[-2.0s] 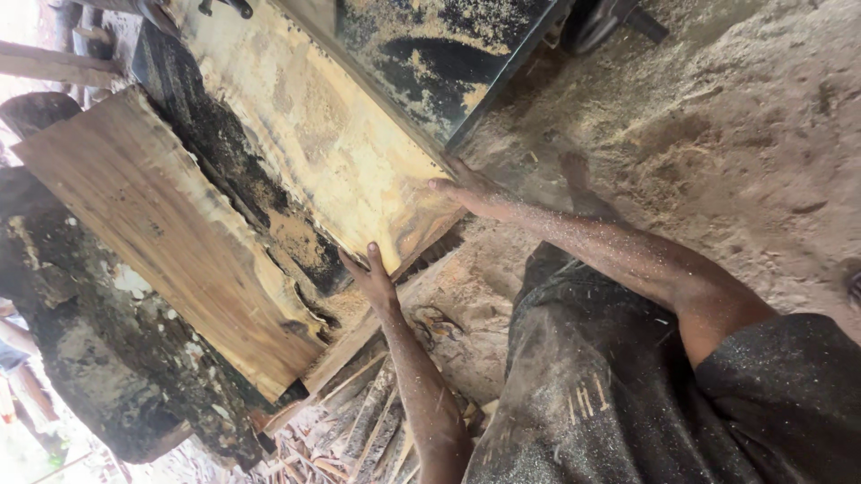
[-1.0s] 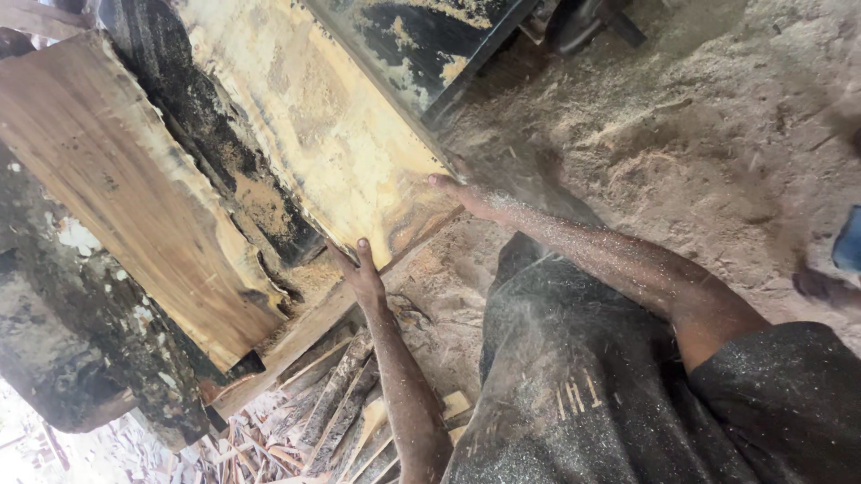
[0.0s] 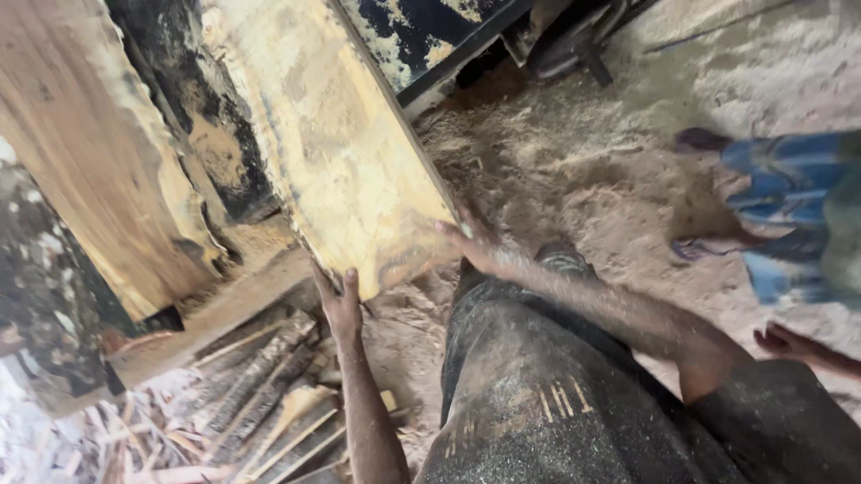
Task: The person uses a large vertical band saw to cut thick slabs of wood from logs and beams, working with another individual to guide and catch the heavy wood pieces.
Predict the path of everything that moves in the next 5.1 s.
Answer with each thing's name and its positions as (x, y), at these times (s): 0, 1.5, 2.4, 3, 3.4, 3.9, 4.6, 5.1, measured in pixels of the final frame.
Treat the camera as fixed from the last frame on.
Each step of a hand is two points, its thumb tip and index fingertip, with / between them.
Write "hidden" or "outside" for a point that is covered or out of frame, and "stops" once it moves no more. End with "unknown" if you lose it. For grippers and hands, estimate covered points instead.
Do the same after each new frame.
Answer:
pale wood slab with bark edge: (330, 141) (141, 45) outside stops
small wood chip: hidden hidden hidden hidden hidden (382, 90) (373, 148) hidden
left hand: (355, 269)/(311, 259) (352, 209)/(315, 160) (324, 163)/(309, 159) (339, 105)/(328, 104) (367, 102)/(355, 102) (403, 105)/(356, 58) (378, 140)/(374, 117) (202, 204)/(202, 196)
right hand: (439, 222)/(450, 189) (369, 109)/(375, 69) (434, 113)/(430, 103) outside outside (414, 83)/(416, 66) (418, 23)/(423, 16) (414, 3)/outside

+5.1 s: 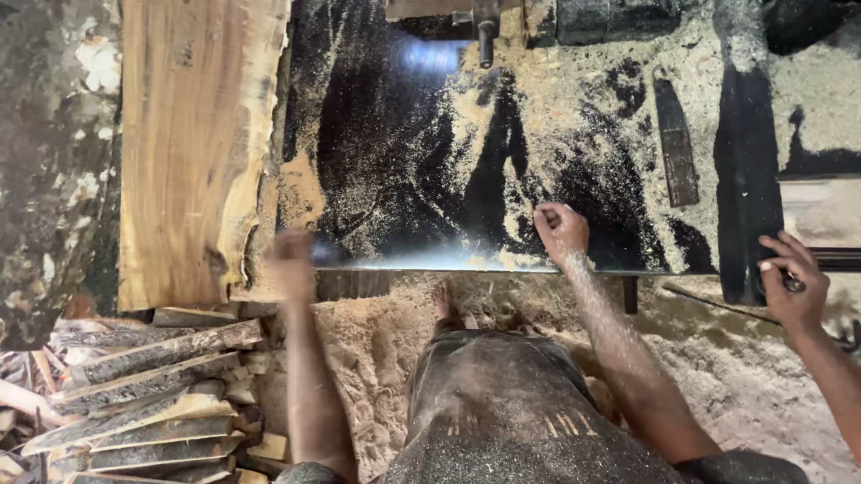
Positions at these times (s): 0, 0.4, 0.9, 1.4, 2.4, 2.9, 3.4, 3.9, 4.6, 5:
pale wood slab with bark edge: (471, 2) (471, 2) (471, 2) (471, 2) (458, 73) (465, 66) (465, 79) (473, 80) (468, 87) (468, 89)
sawn pale wood strip: hidden hidden hidden hidden hidden (510, 98) (494, 98) (493, 108) (491, 129) (487, 131)
left hand: (292, 239)/(294, 232) (437, 218)/(417, 199) (438, 213)/(420, 197) (429, 211)/(420, 203) (410, 85)/(384, 91) (427, 94)/(373, 98) (419, 130)/(369, 126) (417, 138)/(369, 128) (416, 147)/(372, 136) (413, 154)/(370, 143)
right hand: (538, 214)/(539, 210) (541, 213)/(545, 210) (547, 206)/(551, 204) (551, 217)/(555, 214) (567, 151)/(564, 149) (489, 114)/(524, 89) (482, 133)/(513, 107) (482, 138)/(515, 116) (482, 147)/(509, 129) (481, 153)/(515, 140)

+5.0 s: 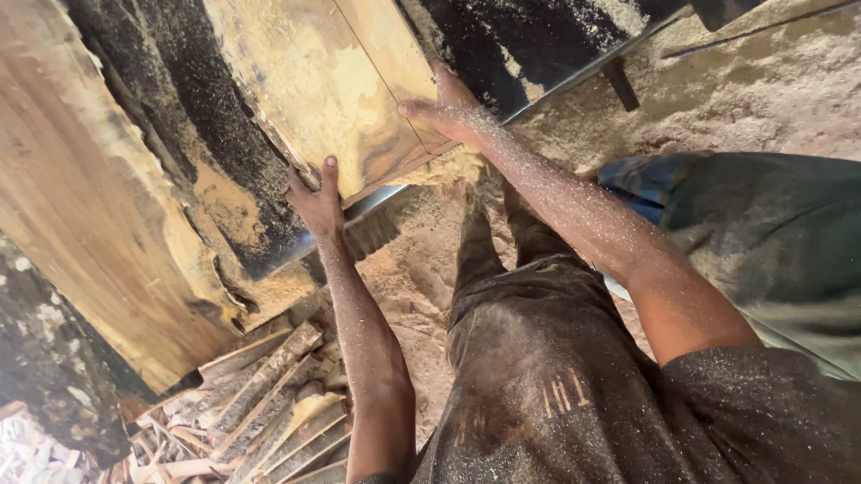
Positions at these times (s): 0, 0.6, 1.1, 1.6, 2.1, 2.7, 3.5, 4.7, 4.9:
pale wood slab with bark edge: (316, 91) (325, 111) (335, 125) (337, 143) (357, 176) (360, 254) (318, 220) outside outside
sawn pale wood strip: (393, 67) (403, 69) (417, 82) (400, 116) (420, 149) (435, 207) (491, 104) hidden hidden
dark flat scraper blade: (653, 1) (653, 1) hidden hidden hidden hidden hidden outside outside
left hand: (331, 161)/(287, 168) (360, 229)/(328, 246) (345, 217)/(362, 199) (347, 243)/(367, 229) (357, 262)/(372, 244) (391, 336)/(407, 315) (363, 321)/(392, 299) (303, 121)/(305, 138) (299, 125)/(302, 141)
right hand: (398, 112)/(430, 59) (451, 180)/(489, 149) (453, 161)/(456, 144) (446, 187)/(449, 175) (454, 202)/(462, 181) (487, 266)/(497, 231) (470, 298)/(437, 253) outside outside

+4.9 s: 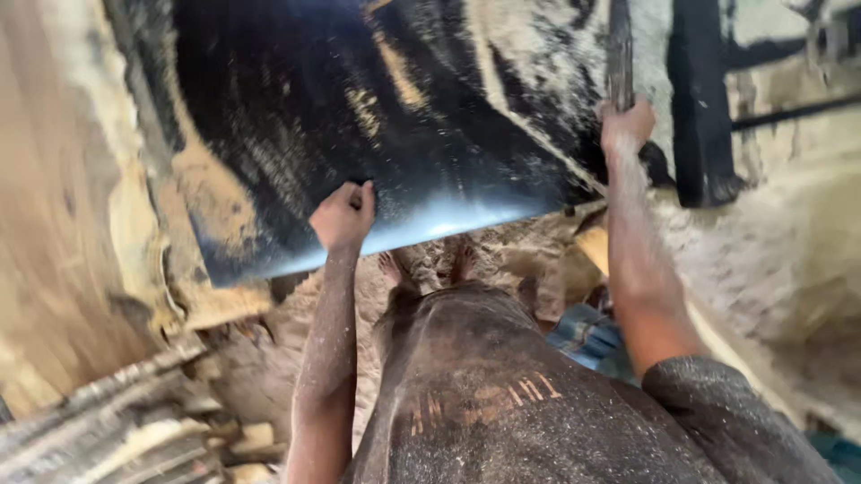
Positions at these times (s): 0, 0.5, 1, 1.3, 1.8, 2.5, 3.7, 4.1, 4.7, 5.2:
pale wood slab with bark edge: outside outside outside outside outside outside outside (388, 8) (369, 45) (362, 61)
thick sawn wood beam: hidden hidden hidden hidden hidden hidden (450, 37) (479, 12) (465, 47) (445, 63)
dark flat scraper blade: (619, 56) (535, 42) (442, 25) (626, 63) (624, 76) (673, 112) stops
left hand: (368, 183)/(361, 198) (366, 188)/(361, 206) (371, 193)/(366, 205) (384, 195)/(378, 207) (340, 194)/(329, 210) (312, 197)/(303, 217) (358, 211)/(352, 226) (353, 62)/(318, 62) (398, 76)/(315, 61) (391, 128)/(317, 115)
right hand: (602, 100)/(618, 99) outside (459, 69)/(475, 37) (593, 88)/(621, 71) (573, 116)/(598, 96) (528, 177)/(533, 174) (531, 169)/(539, 169) (487, 69)/(523, 44) (430, 79)/(480, 18) (428, 125)/(466, 73)

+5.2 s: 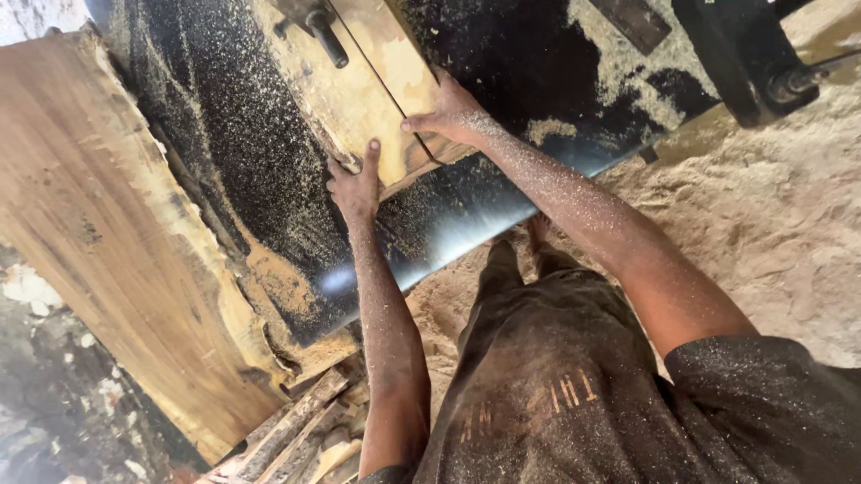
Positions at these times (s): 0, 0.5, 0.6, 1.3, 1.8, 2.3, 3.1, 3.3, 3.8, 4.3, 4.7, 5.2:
pale wood slab with bark edge: (343, 101) (347, 110) (346, 112) (351, 120) (358, 148) (373, 156) (370, 257) (351, 301) (306, 322) (220, 284) (198, 210) (136, 136)
thick sawn wood beam: (401, 70) (395, 80) (395, 85) (407, 98) (415, 124) (425, 136) (426, 226) (409, 270) (439, 205) (417, 192) (329, 197) (284, 246)
left hand: (375, 146)/(323, 160) (378, 160)/(329, 172) (378, 163)/(332, 173) (382, 173)/(338, 186) (397, 205)/(350, 213) (396, 206)/(364, 214) (415, 283)/(382, 283) (433, 319)/(392, 320) (502, 336)/(424, 316) (448, 294)/(365, 284) (381, 234)/(312, 237) (390, 232)/(376, 232)
right hand: (402, 129)/(428, 69) (406, 142)/(430, 85) (407, 143)/(426, 90) (410, 152)/(435, 101) (428, 186)/(449, 138) (444, 172)/(467, 139) (467, 257)/(498, 216) (507, 274)/(490, 266) (578, 196)/(566, 210) (577, 197)/(573, 211) (518, 269)/(540, 211) (489, 281)/(511, 218)

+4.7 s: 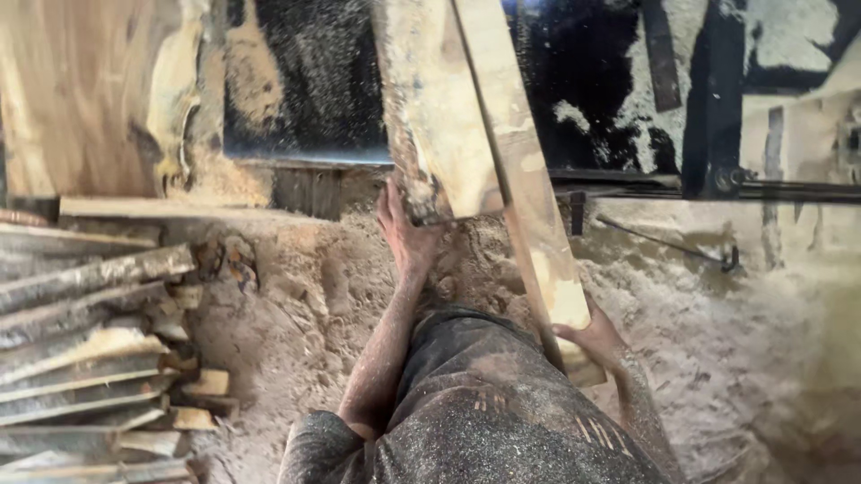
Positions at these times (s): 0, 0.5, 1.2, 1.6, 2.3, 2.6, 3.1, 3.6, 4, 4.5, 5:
pale wood slab with bark edge: (433, 110) outside outside outside outside outside outside outside hidden hidden hidden
thick sawn wood beam: (527, 188) (503, 221) (634, 194) (689, 171) outside outside outside (819, 142) (736, 178) (667, 115) (646, 40)
left hand: (449, 222)/(387, 179) (450, 223)/(423, 210) (565, 208)/(539, 183) (654, 142)/(634, 105) (480, 191)/(460, 120) (476, 164)/(469, 83) (502, 92)/(496, 49) (507, 109)/(504, 91) (488, 98)/(483, 78) (476, 155)/(474, 124) (393, 77)/(373, 53)
right hand: (548, 328)/(575, 289) (524, 324)/(561, 282) (527, 359)/(542, 337) (568, 280)/(579, 270) (491, 201)/(508, 139) (475, 171)/(504, 98) (564, 139)/(582, 113) (600, 247)/(666, 229) (608, 251)/(673, 231) (602, 202)/(629, 189) (527, 96)/(539, 82)

